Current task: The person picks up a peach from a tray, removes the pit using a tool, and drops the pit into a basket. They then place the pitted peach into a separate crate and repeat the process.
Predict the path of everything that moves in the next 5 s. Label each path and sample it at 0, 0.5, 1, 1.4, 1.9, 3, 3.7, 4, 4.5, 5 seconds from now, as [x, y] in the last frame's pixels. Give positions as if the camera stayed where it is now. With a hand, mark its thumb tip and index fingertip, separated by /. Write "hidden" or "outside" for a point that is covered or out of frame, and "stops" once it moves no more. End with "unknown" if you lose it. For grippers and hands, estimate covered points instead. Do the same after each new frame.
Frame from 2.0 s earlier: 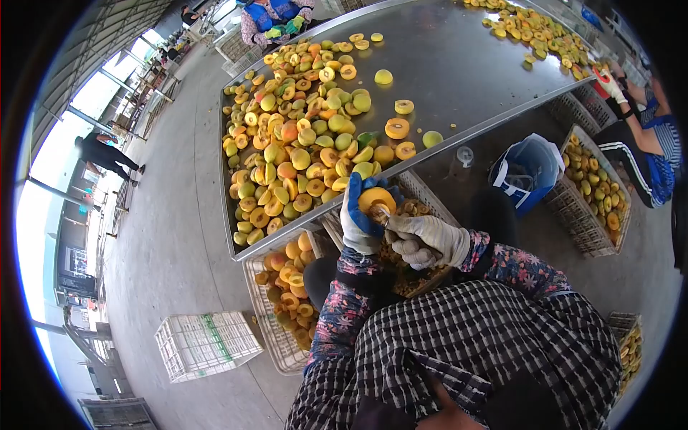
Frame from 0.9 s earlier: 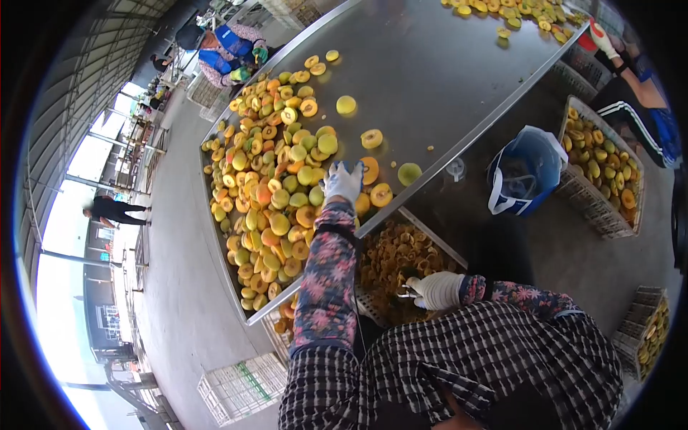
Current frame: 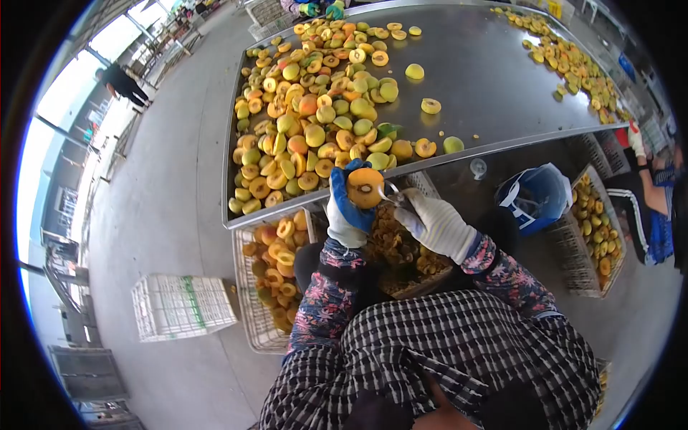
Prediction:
metal pitting tool: [391, 195] [379, 213] [381, 207] [377, 220] [386, 220] [409, 212] [414, 238] [415, 232] [404, 231] [371, 203]
orange peach half: [365, 188] [366, 204] [367, 193] [377, 209] [384, 208] [406, 205] hidden hidden hidden hidden
orange-yellow peach half: [401, 149] [401, 149] [401, 149] [401, 149] [401, 149] [401, 149] [401, 149] [388, 148] [360, 146] [359, 198]
left hand: [341, 177]/[356, 162] [341, 183]/[363, 181] [356, 185]/[355, 167] [359, 176]/[384, 184] [360, 176]/[385, 185] [387, 175]/[407, 184] [358, 153]/[351, 146] [414, 155]/[412, 135] [342, 135]/[361, 125] [354, 191]/[352, 170]
right hand: [399, 215]/[405, 199] [386, 226]/[391, 210] [383, 223]/[382, 209] [387, 231]/[385, 243] [390, 228]/[388, 244] [421, 214]/[414, 239] [423, 249]/[415, 238] [424, 242]/[412, 227] [413, 244]/[408, 232] [380, 223]/[382, 204]

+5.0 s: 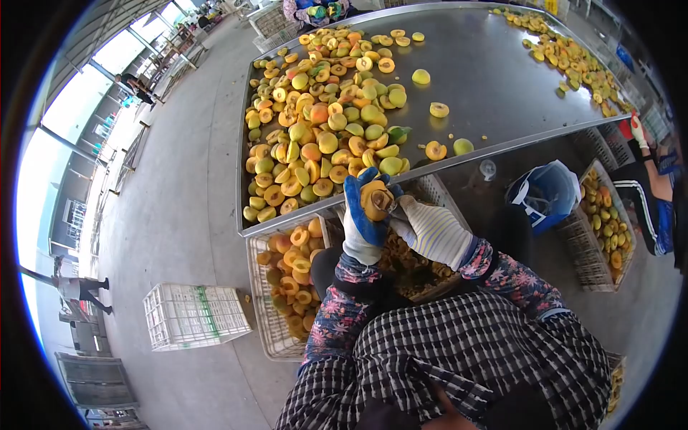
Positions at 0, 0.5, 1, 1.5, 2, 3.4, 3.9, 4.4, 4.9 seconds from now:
metal pitting tool: [388, 204] [387, 207] [396, 209] [394, 181] [394, 208] [407, 218] [414, 210] [416, 207] [419, 215]
orange-yellow peach half: [375, 200] [375, 203] [382, 202] [385, 209] [380, 205] [403, 206] [407, 200] [414, 199] [414, 199]
left hand: [371, 192]/[368, 173] [343, 189]/[373, 178] [379, 190]/[372, 169] [389, 198]/[380, 174] [372, 192]/[371, 173] [387, 182]/[405, 186] [399, 192]/[402, 173] [400, 189]/[401, 173] [415, 203]/[399, 177]
right hand: [397, 224]/[399, 204] [401, 225]/[401, 207] [404, 225]/[409, 210] [395, 208]/[393, 188] [398, 226]/[408, 209] [410, 222]/[412, 240] [422, 208]/[415, 237] [421, 217]/[407, 215] [431, 211]/[424, 236]

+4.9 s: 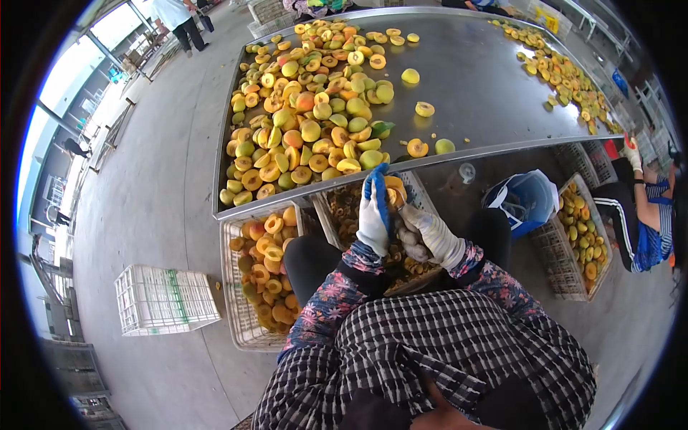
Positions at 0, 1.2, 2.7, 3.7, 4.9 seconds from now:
metal pitting tool: [398, 206] [400, 210] [373, 211] [382, 218] [392, 232]
left hand: [394, 196]/[381, 168] [337, 129]/[323, 129] [345, 176]/[371, 179] [365, 180]/[371, 172] [328, 147]/[324, 135]
right hand: [411, 203]/[401, 228] [403, 212]/[402, 224] [380, 227]/[381, 212] [395, 216]/[389, 240] [397, 242]/[404, 237]

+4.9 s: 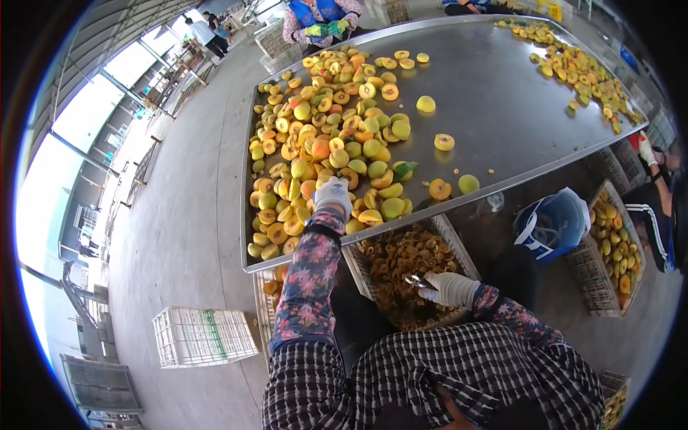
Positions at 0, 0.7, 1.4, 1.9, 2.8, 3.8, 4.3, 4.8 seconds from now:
metal pitting tool: [416, 282] [397, 258] [396, 274] [399, 281] [400, 280] [425, 289] [425, 286] [403, 263]
yellow peach half: hidden [382, 255] [384, 263] [388, 268] [399, 263] hidden hidden hidden
yellow peach half: [372, 199] [372, 199] [372, 199] [372, 199] [372, 199] [372, 199] [367, 216] [360, 241]
left hand: [347, 199]/[342, 186] [382, 255]/[384, 237] [356, 244]/[377, 238] [368, 251]/[389, 245] [380, 239]/[399, 237] [303, 245]/[301, 243] [382, 199]/[368, 186] [335, 231]/[354, 221]
right hand: [421, 293]/[429, 284] [402, 280]/[413, 262] [402, 293]/[409, 278] [401, 297]/[400, 280] [407, 285]/[404, 303] [430, 298]/[428, 279] [430, 296]/[425, 279] [408, 284]/[412, 269]

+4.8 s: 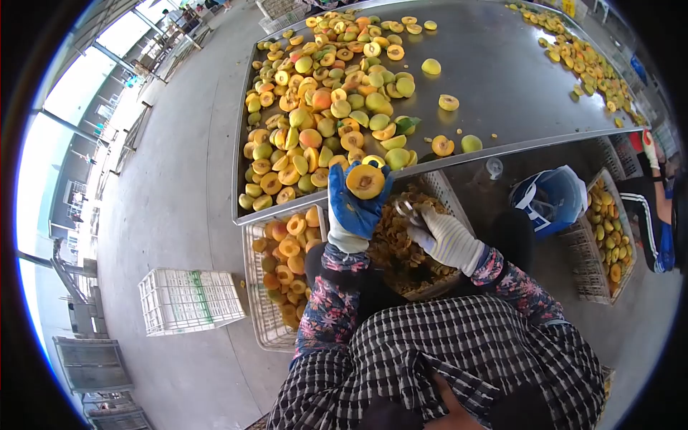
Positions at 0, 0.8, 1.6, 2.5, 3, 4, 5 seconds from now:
metal pitting tool: [407, 211] [391, 216] [394, 220] [396, 232] [402, 217] [429, 251] [396, 204]
yellow peach half: [364, 182] [380, 206] [380, 206] [389, 218] [398, 207] hidden hidden
yellow-green peach half: [373, 162] [373, 162] [373, 162] [373, 162] [373, 162] [373, 162] [346, 186]
left hand: [338, 170]/[358, 163] [351, 188]/[374, 182] [345, 193]/[370, 183] [374, 192]/[391, 192] [398, 193]/[403, 187] [298, 202]/[289, 197] [322, 177]/[333, 161]
right hand: [412, 234]/[417, 218] [397, 237]/[402, 217] [400, 234]/[405, 209] [398, 249]/[400, 234] [408, 226]/[404, 249] [436, 260]/[433, 241] [401, 228]/[402, 209]

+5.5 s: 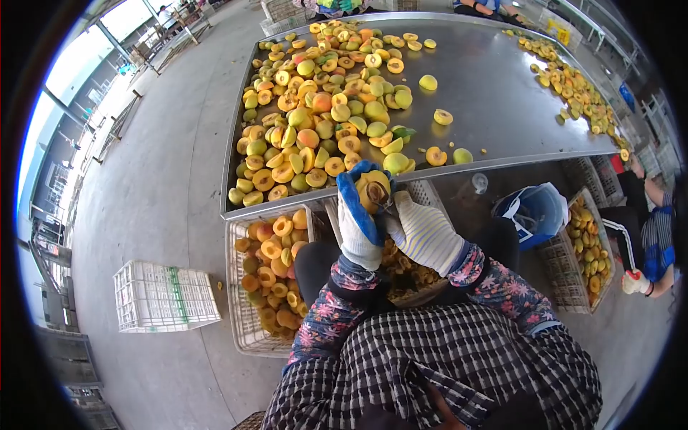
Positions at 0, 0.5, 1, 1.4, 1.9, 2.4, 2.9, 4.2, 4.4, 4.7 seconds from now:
metal pitting tool: [385, 204] [396, 209] [397, 219] [392, 228] [405, 217] [412, 235] [418, 252] [389, 223] stops
yellow-green peach half: [373, 190] [387, 198] [389, 204] [393, 212] [404, 207] [384, 206] hidden hidden hidden hidden
small orange peach half: [353, 161] [353, 161] [353, 161] [353, 161] [353, 161] [353, 161] [353, 161] [376, 205] stops
left hand: [354, 181]/[368, 168] [368, 188]/[378, 174] [373, 183]/[382, 179] [390, 193]/[393, 187] [386, 176]/[404, 190] [377, 186]/[379, 176] [325, 167]/[310, 163] [345, 187]/[373, 183] [347, 189]/[376, 186] [356, 188]/[381, 188]
right hand: [385, 222]/[397, 203] [399, 231]/[401, 215] [403, 234]/[404, 216] [396, 241]/[392, 233] [412, 223]/[406, 248] [414, 244]/[412, 238] [427, 262]/[422, 243] [393, 237]/[401, 219] stops

